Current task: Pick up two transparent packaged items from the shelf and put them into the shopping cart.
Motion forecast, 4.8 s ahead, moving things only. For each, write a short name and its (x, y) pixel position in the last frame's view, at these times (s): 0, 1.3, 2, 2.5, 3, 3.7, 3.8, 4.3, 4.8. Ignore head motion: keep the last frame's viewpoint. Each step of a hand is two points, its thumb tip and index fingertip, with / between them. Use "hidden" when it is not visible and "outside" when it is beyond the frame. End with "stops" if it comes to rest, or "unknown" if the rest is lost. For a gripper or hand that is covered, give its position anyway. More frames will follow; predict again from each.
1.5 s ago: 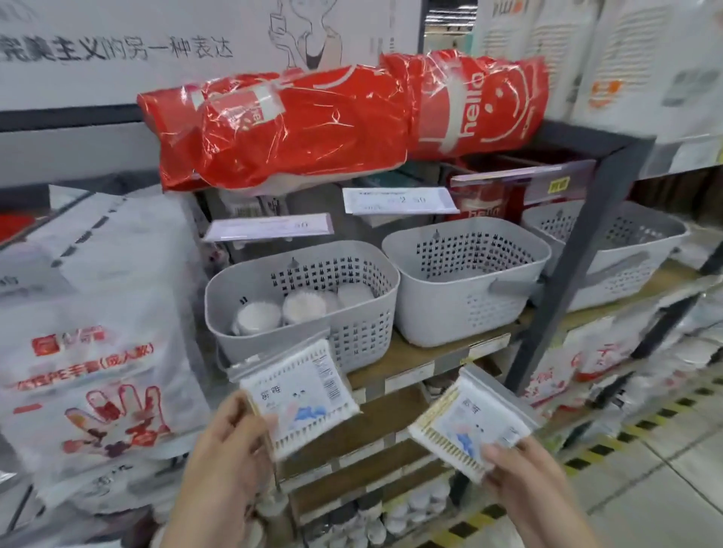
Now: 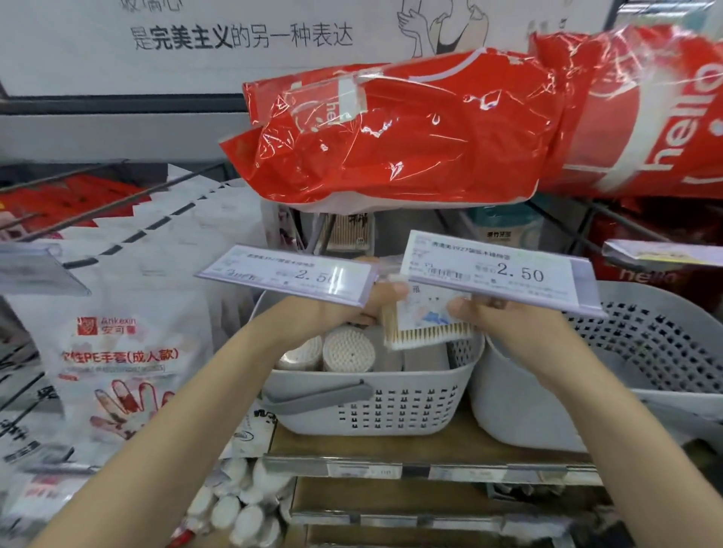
clear bag of cotton swabs: (427, 312) (414, 348) (388, 348) hidden hidden hidden hidden hidden hidden
left hand: (403, 289)/(409, 281) (395, 368)/(398, 366) (382, 345)/(379, 354) (297, 399)/(300, 363) outside outside outside outside outside
right hand: (448, 302)/(449, 277) (426, 359)/(417, 364) (405, 370)/(389, 381) (352, 378)/(334, 355) outside outside outside outside outside

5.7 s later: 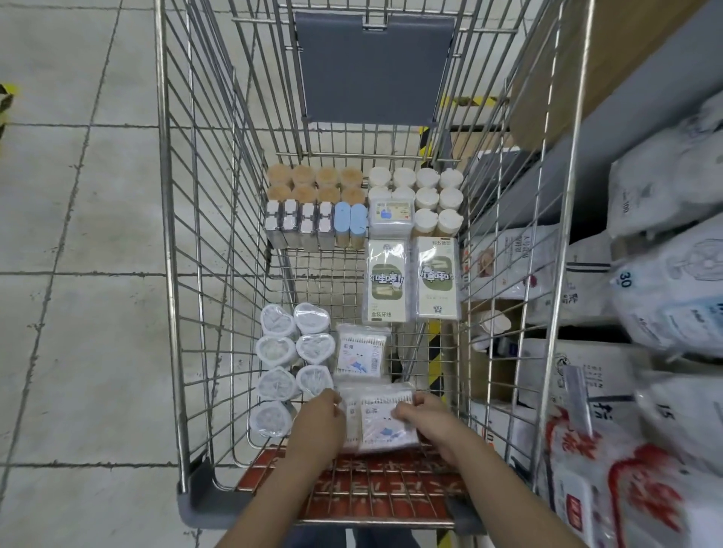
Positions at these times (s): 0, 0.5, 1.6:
clear bag of cotton swabs: (349, 419) (342, 393) hidden
clear bag of cotton swabs: (386, 419) (402, 413) hidden
left hand: (335, 403)/(340, 393) (328, 377)/(331, 367) unknown
right hand: (391, 415)/(394, 409) (404, 415)/(411, 392) unknown

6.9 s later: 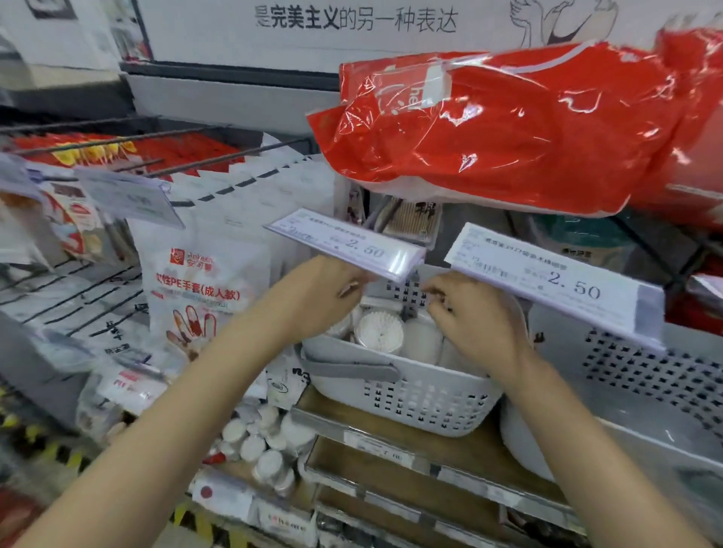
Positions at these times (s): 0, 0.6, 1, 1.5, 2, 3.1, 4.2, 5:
left hand: (362, 285)/(376, 284) outside outside outside outside outside outside outside
right hand: (433, 287)/(429, 293) outside outside outside outside outside outside outside

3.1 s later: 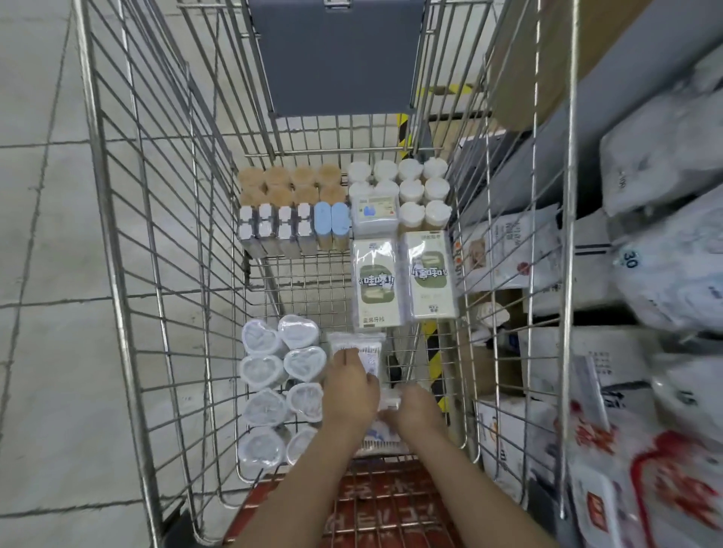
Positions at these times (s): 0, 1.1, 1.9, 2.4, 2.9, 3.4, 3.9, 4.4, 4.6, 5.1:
clear bag of cotton swabs: (359, 354) (372, 362) (374, 441) hidden hidden hidden hidden hidden hidden hidden
clear bag of cotton swabs: (382, 424) (437, 407) outside hidden hidden hidden hidden hidden hidden hidden
left hand: (366, 370)/(357, 352) (383, 369)/(361, 337) (363, 416)/(382, 365) unknown
right hand: (377, 410)/(393, 400) (447, 399)/(453, 376) outside unknown

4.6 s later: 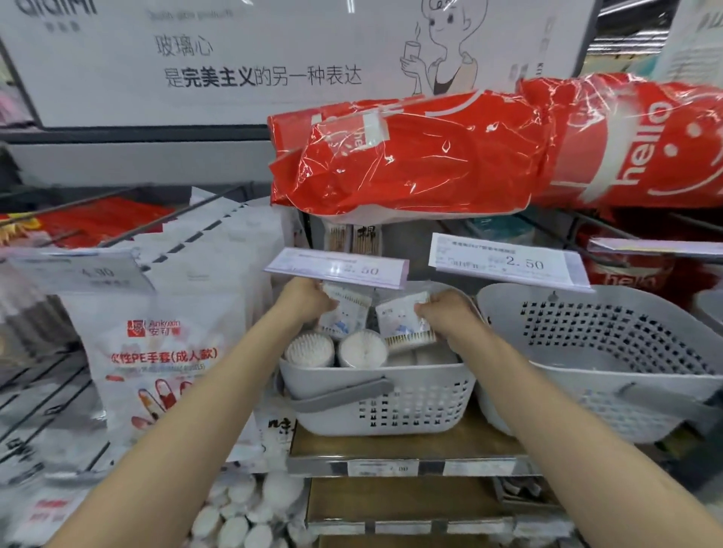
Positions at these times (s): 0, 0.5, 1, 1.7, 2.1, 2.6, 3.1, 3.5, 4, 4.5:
left hand: (336, 301)/(333, 288) (327, 323)/(317, 307) (329, 305)/(328, 303) outside outside unknown
right hand: (416, 306)/(415, 316) (430, 325)/(431, 327) (429, 308)/(434, 315) (276, 479)/(250, 465) outside outside outside outside outside outside

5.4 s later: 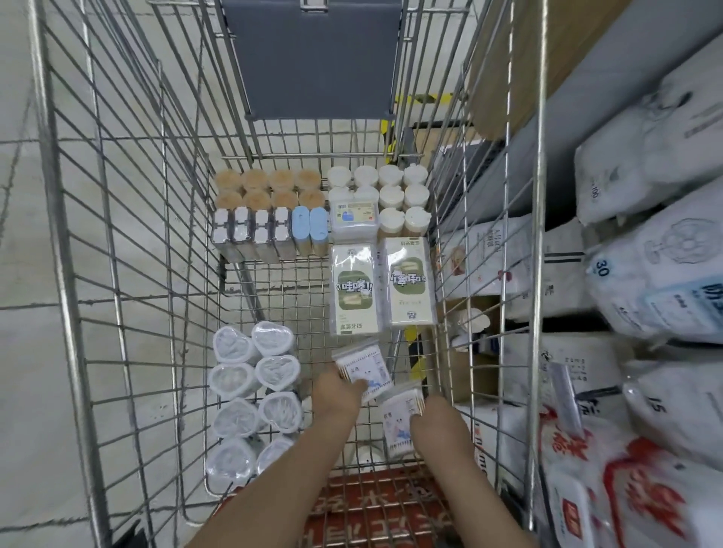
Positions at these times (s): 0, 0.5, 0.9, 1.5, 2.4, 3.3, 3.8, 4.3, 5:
clear bag of cotton swabs: (365, 371) (313, 355) hidden hidden hidden hidden hidden hidden hidden
clear bag of cotton swabs: (401, 420) (450, 472) hidden hidden hidden hidden hidden hidden hidden
left hand: (364, 381)/(355, 376) (293, 374)/(283, 344) unknown
right hand: (424, 416)/(427, 405) (473, 482)/(474, 463) unknown

